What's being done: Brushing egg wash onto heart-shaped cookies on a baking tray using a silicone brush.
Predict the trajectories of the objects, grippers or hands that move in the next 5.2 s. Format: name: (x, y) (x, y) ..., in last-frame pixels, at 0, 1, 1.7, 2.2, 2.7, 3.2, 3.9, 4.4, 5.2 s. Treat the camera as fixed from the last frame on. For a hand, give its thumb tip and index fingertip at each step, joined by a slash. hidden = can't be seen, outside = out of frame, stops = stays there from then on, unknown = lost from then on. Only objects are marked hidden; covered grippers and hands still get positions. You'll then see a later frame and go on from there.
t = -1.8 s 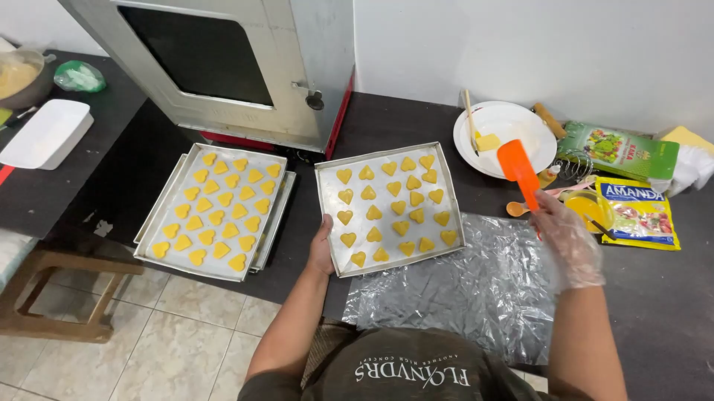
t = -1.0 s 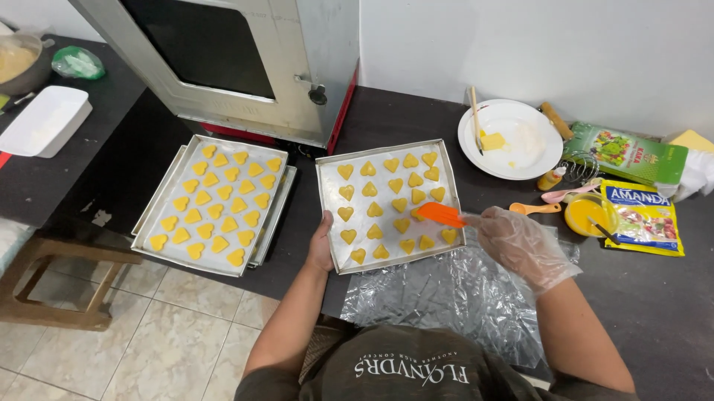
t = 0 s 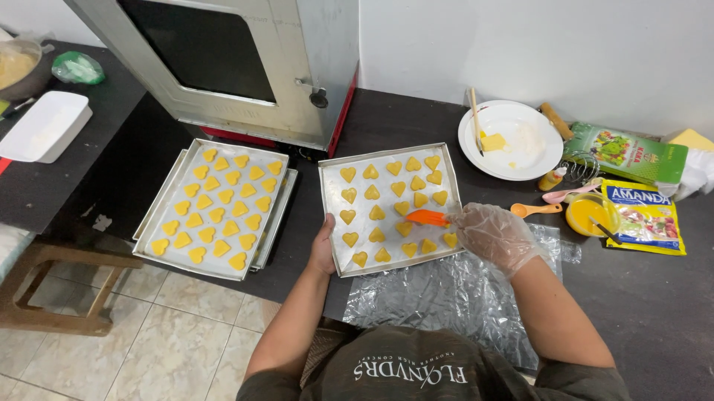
orange silicone spatula: (444, 221) (452, 221) (461, 228) (463, 232) (461, 227) (449, 234) (448, 229) (468, 212) (465, 201)
right hand: (460, 226)/(464, 224) (470, 230)/(470, 229) (472, 234)/(477, 240) (469, 237)/(475, 246) (495, 243)/(500, 259) (467, 238)/(473, 251) (467, 241)/(470, 242) (486, 237)/(493, 232) (479, 232)/(478, 222)

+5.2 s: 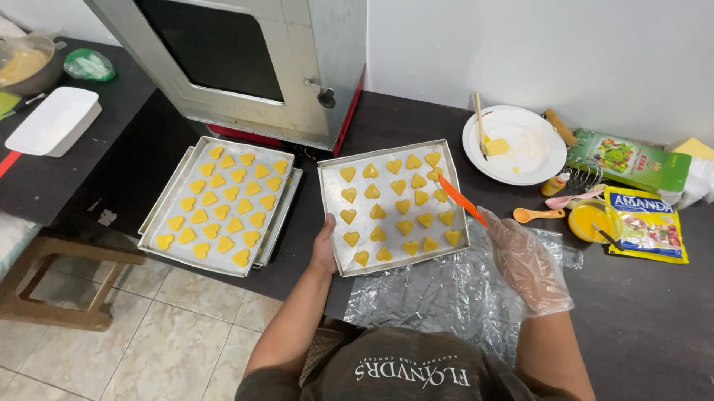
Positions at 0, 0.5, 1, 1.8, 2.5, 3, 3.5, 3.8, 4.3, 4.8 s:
orange silicone spatula: (466, 204) (456, 210) (453, 210) (456, 213) (455, 205) (450, 221) (457, 209) (458, 208) (452, 208) (450, 211)
right hand: (480, 235)/(479, 226) (480, 230)/(470, 214) (478, 227)/(468, 218) (484, 232)/(474, 222) (481, 230)/(476, 215) (474, 226)/(469, 226) (482, 219)/(476, 216) (485, 220)/(478, 216) (479, 231)/(472, 222) (461, 224)/(472, 219)

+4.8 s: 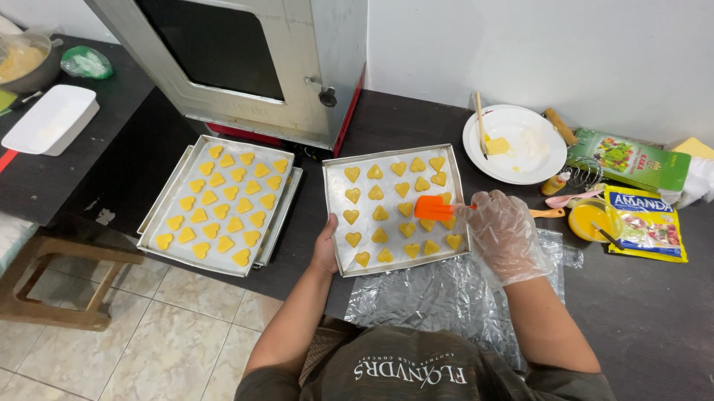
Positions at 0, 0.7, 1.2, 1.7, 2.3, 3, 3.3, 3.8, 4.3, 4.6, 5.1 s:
orange silicone spatula: (451, 209) (475, 200) (463, 216) (458, 218) (469, 209) (468, 203) (468, 205) (473, 181) (468, 186) stops
right hand: (462, 223)/(473, 218) (504, 227)/(489, 205) (482, 236)/(481, 234) (471, 231)/(471, 241) (492, 237)/(484, 218) (498, 230)/(487, 213) (498, 231)/(487, 217) (505, 201)/(493, 189) (507, 209)/(492, 192) (508, 212)/(495, 192) (506, 214)/(493, 198)

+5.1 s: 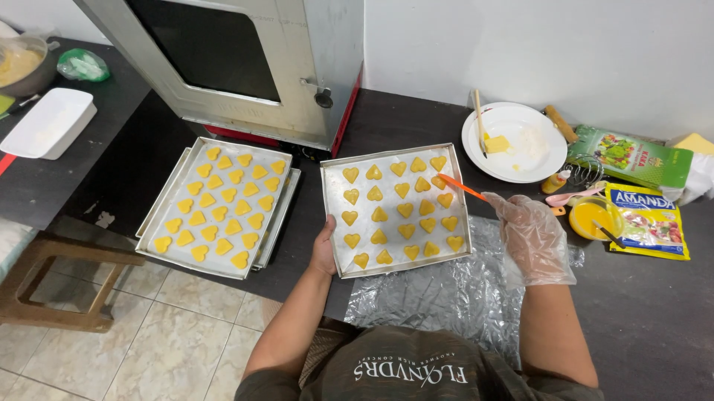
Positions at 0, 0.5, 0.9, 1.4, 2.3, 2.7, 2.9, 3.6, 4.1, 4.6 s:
metal baking tray with heart-shaped cookies: (396, 209) (395, 207) (394, 207) (394, 208) (393, 208) (391, 206) (393, 206) (391, 205) (374, 206) (369, 204)
orange silicone spatula: (469, 190) (471, 194) (458, 198) (459, 197) (398, 195) (434, 161) (477, 160) (491, 178) (467, 169) (496, 159)
left hand: (331, 212)/(357, 206) (329, 212)/(357, 207) (330, 212)/(357, 206) (329, 211)/(357, 207) (331, 210)/(351, 202) (327, 211)/(350, 205) (328, 212)/(353, 206) (327, 212)/(353, 207) (312, 219)/(328, 209) (309, 220)/(311, 205)
right hand: (505, 214)/(492, 198) (499, 224)/(487, 205) (489, 223)/(472, 204) (486, 221)/(475, 201) (430, 228)/(414, 200) (446, 195)/(439, 194) (477, 197)/(473, 190) (477, 203)/(472, 199) (456, 192)/(450, 190) (488, 189)/(486, 183)

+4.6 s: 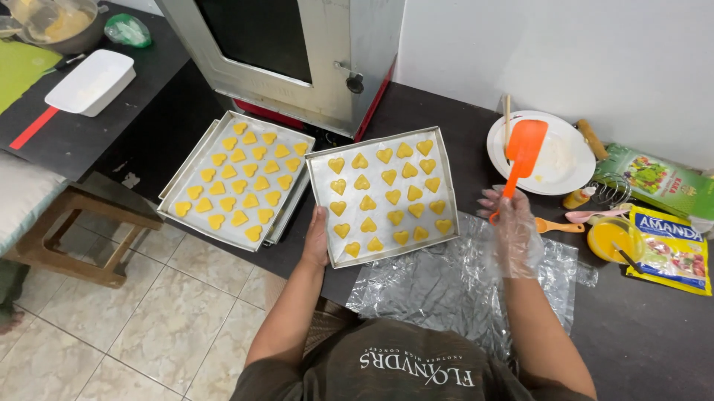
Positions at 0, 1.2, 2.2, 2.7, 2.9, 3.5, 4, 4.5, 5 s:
metal baking tray with heart-shaped cookies: (383, 196) (377, 191) stops
orange silicone spatula: (518, 167) (525, 223) (506, 208) stops
left hand: (322, 204)/(326, 191) (313, 196)/(344, 191) (307, 197)/(340, 190) (308, 200)/(338, 193) (310, 200)/(339, 194) (311, 207)/(339, 190) (311, 209)/(335, 190) (313, 208)/(333, 190) (318, 214)/(340, 190)
right hand: (505, 196)/(503, 190) (551, 241)/(554, 236) (540, 216)/(526, 209) (543, 216)/(531, 206) (555, 224)/(555, 207) (706, 271)/outside (678, 267)/(690, 264) (666, 257)/(675, 258) (672, 264)/(664, 261)

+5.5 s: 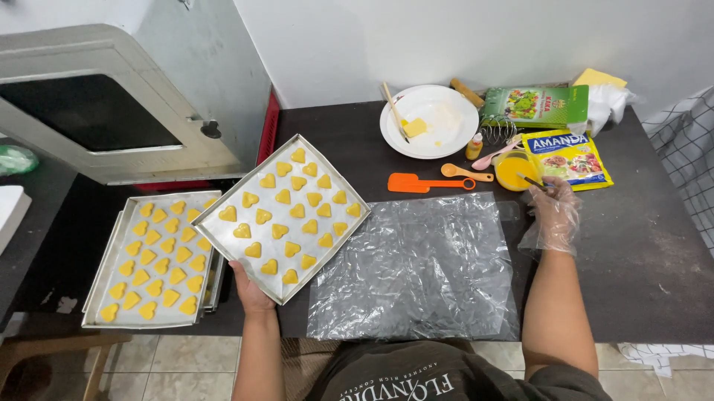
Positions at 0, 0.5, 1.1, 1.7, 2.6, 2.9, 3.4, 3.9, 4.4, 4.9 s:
metal baking tray with heart-shaped cookies: (282, 217) (281, 218) (283, 216) (283, 217) (283, 219) (283, 221) (287, 220) (291, 225) (298, 245) (300, 244)
small black-handled pastry brush: (532, 183) (529, 165) (535, 157) (537, 156) (543, 159) (541, 160) (544, 148) (495, 127) (365, 145) (341, 161)
left hand: (226, 254)/(255, 229) (225, 255)/(252, 230) (231, 259)/(252, 233) (232, 260)/(252, 231) (230, 261)/(251, 232) (231, 261)/(254, 234) (236, 259)/(243, 243) (235, 264)/(243, 245) (236, 282)/(244, 263) (238, 278)/(247, 260)
right hand: (527, 185)/(540, 178) (526, 164)/(534, 156) (546, 145)/(544, 152) (550, 144)/(549, 152) (560, 161)/(550, 159) (558, 158)/(549, 158) (566, 146)/(559, 143) (519, 122)/(519, 130) (390, 132)/(379, 140) (353, 149)/(350, 152)

